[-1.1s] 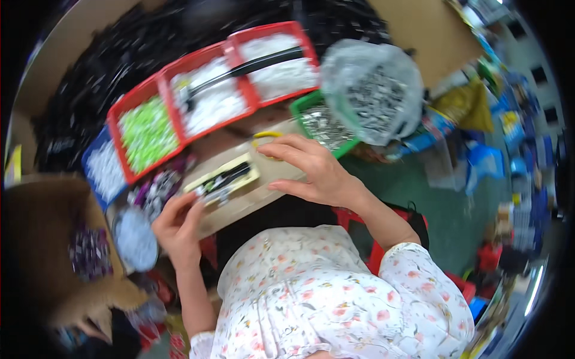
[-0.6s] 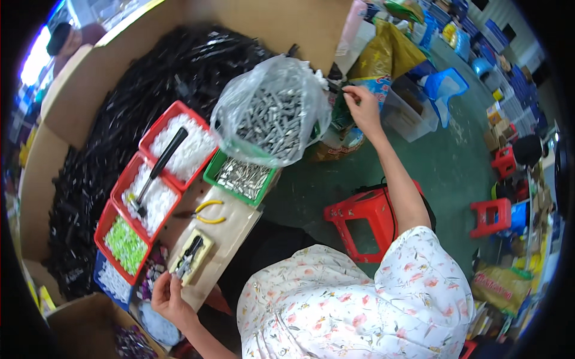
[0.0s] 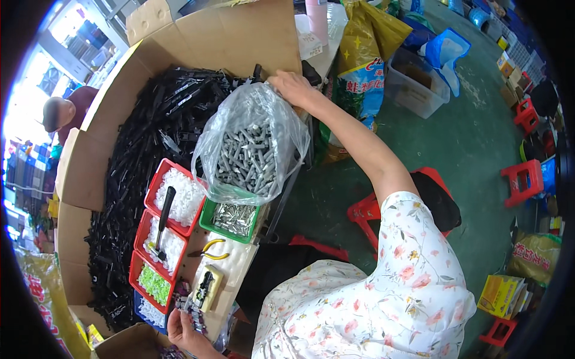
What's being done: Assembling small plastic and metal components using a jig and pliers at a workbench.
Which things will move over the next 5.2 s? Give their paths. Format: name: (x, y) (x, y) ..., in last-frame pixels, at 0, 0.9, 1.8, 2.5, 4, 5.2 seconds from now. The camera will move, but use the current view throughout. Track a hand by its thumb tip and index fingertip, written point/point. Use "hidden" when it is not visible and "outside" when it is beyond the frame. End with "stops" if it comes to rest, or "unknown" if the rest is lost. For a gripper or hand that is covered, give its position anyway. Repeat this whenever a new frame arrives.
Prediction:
small grey and white plastic subassembly: (189, 307) (195, 313) (208, 300) (206, 286) (211, 278) (211, 278)
left hand: (182, 311)/(177, 307) (190, 320)/(184, 317) (209, 305)/(201, 302) (212, 300)/(200, 297) (212, 283)/(203, 281) (212, 284)/(204, 283)
right hand: (275, 89)/(276, 84) (288, 75)/(282, 63) (221, 301)/(204, 292) (220, 278)/(209, 271) (224, 277)/(209, 268) (223, 275)/(214, 274)

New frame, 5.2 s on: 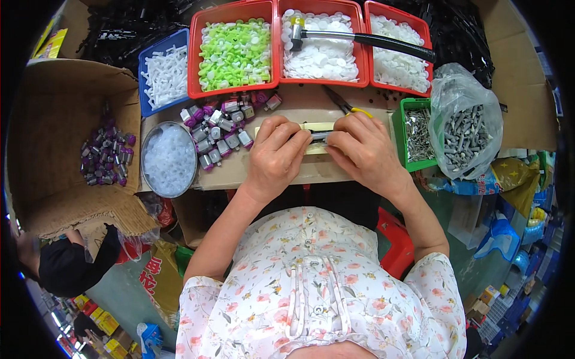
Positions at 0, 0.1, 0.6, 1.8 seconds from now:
right hand: (331, 151)/(333, 141) (334, 150)/(337, 144) (335, 154)/(333, 145) (345, 143)/(346, 124)

